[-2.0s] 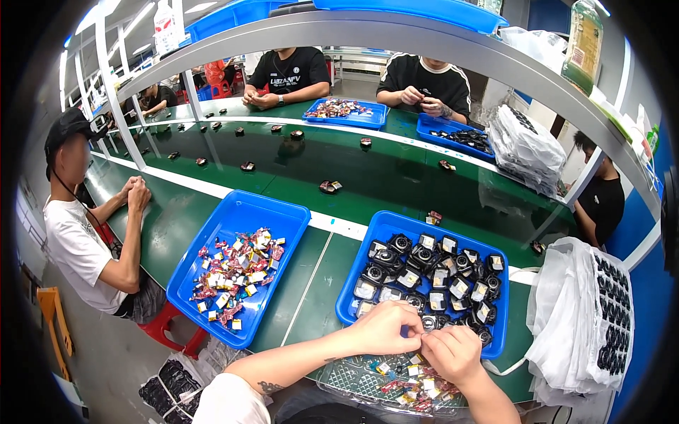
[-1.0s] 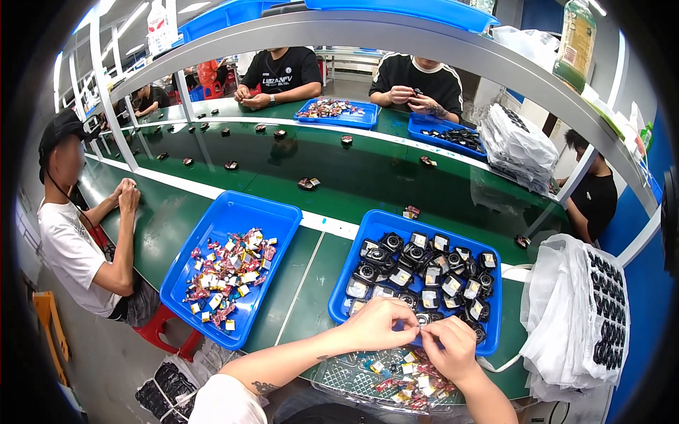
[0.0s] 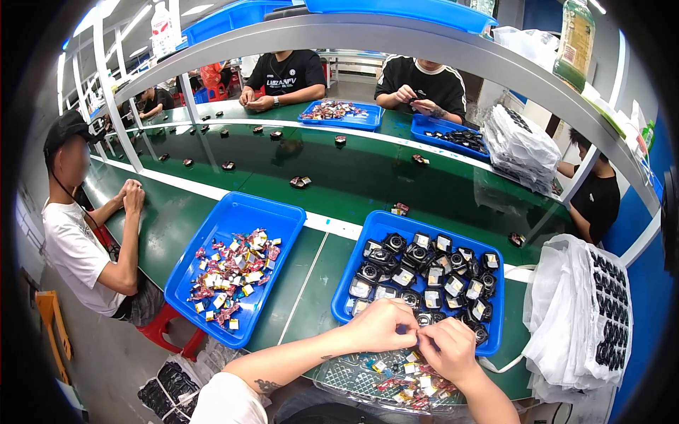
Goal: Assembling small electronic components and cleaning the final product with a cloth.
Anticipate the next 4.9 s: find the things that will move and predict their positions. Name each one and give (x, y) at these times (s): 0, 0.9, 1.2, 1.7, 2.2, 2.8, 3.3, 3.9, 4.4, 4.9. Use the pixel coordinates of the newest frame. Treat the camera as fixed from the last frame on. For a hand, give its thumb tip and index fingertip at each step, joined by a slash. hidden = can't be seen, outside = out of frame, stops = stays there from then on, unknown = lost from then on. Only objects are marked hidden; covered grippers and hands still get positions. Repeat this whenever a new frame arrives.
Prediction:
left hand: (413, 336)/(411, 331) (421, 329)/(420, 324) stops
right hand: (425, 335)/(426, 334) (432, 327)/(436, 322) (432, 329)/(434, 324) (432, 330)/(433, 326) (432, 328)/(434, 323) (435, 329)/(439, 324) (433, 327)/(435, 319) (432, 333)/(433, 327) stops

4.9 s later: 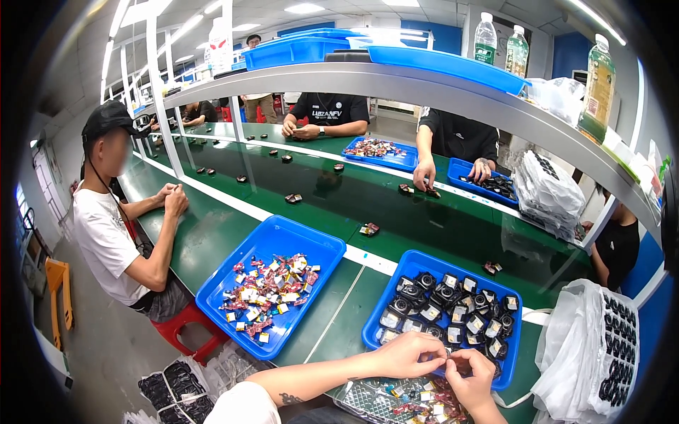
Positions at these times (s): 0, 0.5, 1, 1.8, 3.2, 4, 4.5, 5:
red circuit board with battery: hidden (449, 349) hidden hidden (446, 360) (440, 355) (431, 353) (429, 354)
left hand: (441, 363)/(441, 358) (430, 371)/(433, 367) (422, 385)/(424, 382) (414, 406)/(420, 400) (438, 364)/(435, 361) (435, 358)/(433, 351) (439, 358)/(441, 356) (440, 362)/(439, 358)
right hand: (448, 364)/(453, 361) (454, 351)/(455, 348) (460, 351)/(460, 346) (453, 354)/(455, 349) (454, 361)/(458, 354) (456, 356)/(458, 348) (455, 358)/(456, 350) (454, 359)/(453, 358)

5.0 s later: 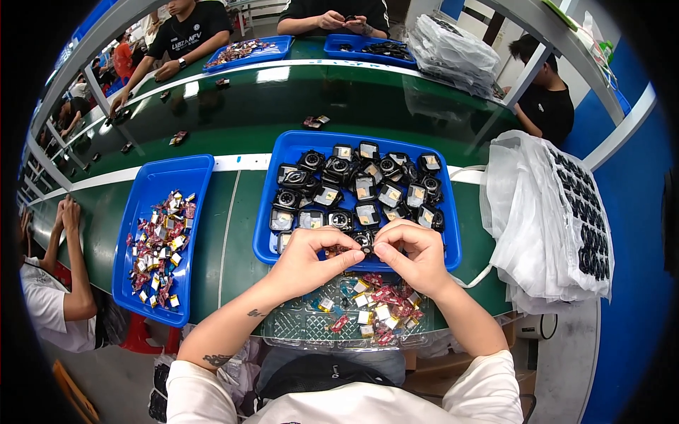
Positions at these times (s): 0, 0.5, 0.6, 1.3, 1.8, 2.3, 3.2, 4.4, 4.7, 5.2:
red circuit board with battery: (343, 251) (340, 250) (336, 249) (325, 234) (325, 231) (332, 249) (333, 248) (363, 247) (371, 248) (360, 254)
black mini camera housing: hidden hidden hidden hidden (354, 258) (365, 245) (365, 243) (377, 243) (375, 239) (361, 246)
left hand: (360, 258)/(358, 252) (357, 258)/(358, 254) (359, 257)/(360, 254) (344, 232)/(347, 233) (339, 227)/(343, 228) (354, 247)/(352, 243) (354, 245)/(356, 245) (359, 254)/(357, 248) (365, 256)/(362, 249) (360, 252)/(354, 239)
right hand: (378, 249)/(376, 248) (376, 250)/(376, 250) (382, 237)/(379, 240) (360, 279)/(352, 259) (352, 274)/(349, 254) (369, 254)/(361, 231) (367, 250)/(360, 229) (380, 242)/(381, 230) (376, 246)/(385, 242) (372, 251)/(382, 246)

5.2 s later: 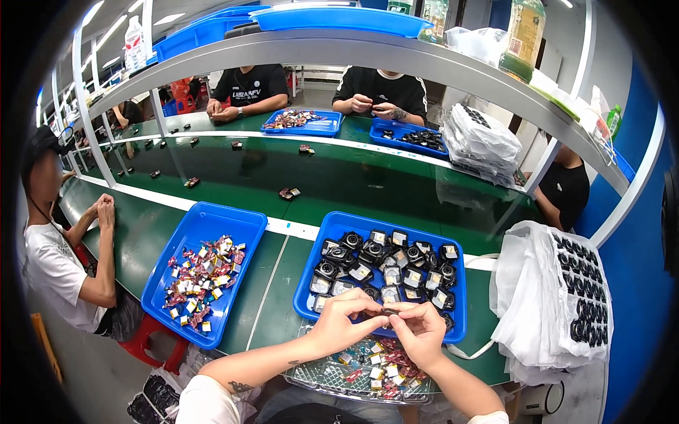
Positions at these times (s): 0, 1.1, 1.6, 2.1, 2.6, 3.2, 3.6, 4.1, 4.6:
red circuit board with battery: (384, 317) (386, 213) (304, 202) stops
black mini camera housing: (386, 312) (380, 209) (300, 200) stops
red circuit board with battery: hidden hidden hidden (400, 327) (385, 316) (390, 312) (394, 314) stops
left hand: (383, 318)/(380, 307) (378, 207)/(364, 195) (385, 268)/(388, 261) (390, 330)/(390, 320) (380, 311)/(378, 310) (381, 311)/(381, 305) (387, 305)/(386, 300) (388, 324)/(392, 313) (388, 322)/(390, 315)
right hand: (393, 319)/(402, 315) (362, 357)/(369, 345) (385, 366)/(380, 354) (405, 313)/(406, 309) (389, 321)/(394, 300) (396, 313)/(394, 304) (401, 314)/(399, 308) (405, 317)/(403, 301) (404, 319)/(399, 308)

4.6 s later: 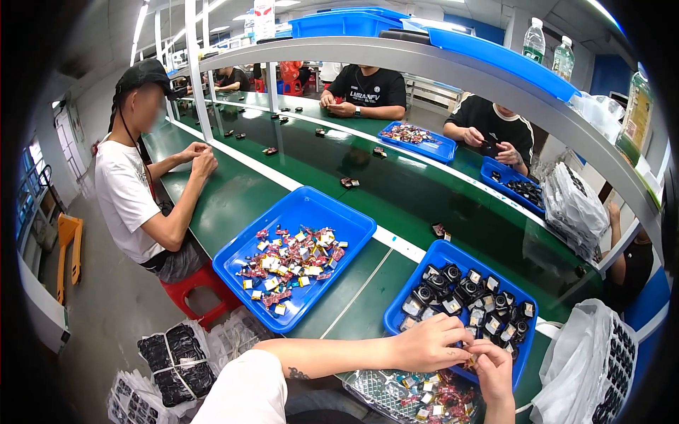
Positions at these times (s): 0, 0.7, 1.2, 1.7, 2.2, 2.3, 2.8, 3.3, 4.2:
red circuit board with battery: (470, 357) (469, 359) (467, 355) (466, 360) (450, 327) (447, 329) (450, 335) (443, 331) (448, 335)
left hand: (461, 359)/(467, 354) (462, 363)/(461, 357) (461, 354)/(458, 353) (461, 358)/(459, 356) (452, 322)/(452, 321) (452, 321)/(451, 321) (456, 337)/(455, 338) (457, 328)/(456, 330) (452, 334)/(449, 336)
right hand: (473, 360)/(471, 349) (472, 358)/(475, 359) (470, 360)/(477, 357) (474, 361)/(491, 359) (443, 372)/(450, 361) (444, 373)/(447, 366) (463, 343)/(478, 338) (466, 342)/(468, 330) (457, 353)/(459, 343)

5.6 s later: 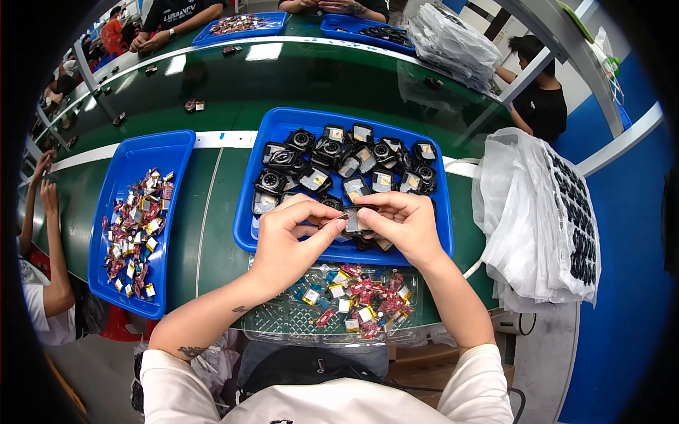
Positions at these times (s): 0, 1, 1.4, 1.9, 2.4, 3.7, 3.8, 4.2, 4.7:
red circuit board with battery: (337, 219) (359, 227) (357, 222) (358, 137) (307, 105) (292, 99) stops
black mini camera housing: (356, 219) (371, 221) (367, 220) (363, 145) (301, 104) (286, 99) stops
red circuit board with battery: hidden hidden hidden hidden hidden (343, 244) (345, 240) (345, 240) (332, 220)
left hand: (340, 225)/(339, 216) (344, 234)/(344, 228) (341, 227)/(337, 218) (333, 138)/(325, 135) (294, 101)/(282, 99) (327, 238)/(325, 237) (325, 240)/(322, 241) (335, 240)/(330, 233) (320, 224)/(314, 224)
right hand: (363, 214)/(355, 199) (363, 224)/(364, 211) (357, 227)/(356, 210) (385, 193)/(374, 190) (352, 206)/(347, 204) (353, 235)/(355, 233) (355, 232)/(356, 230) (346, 259)/(346, 231) (359, 214)/(340, 215)

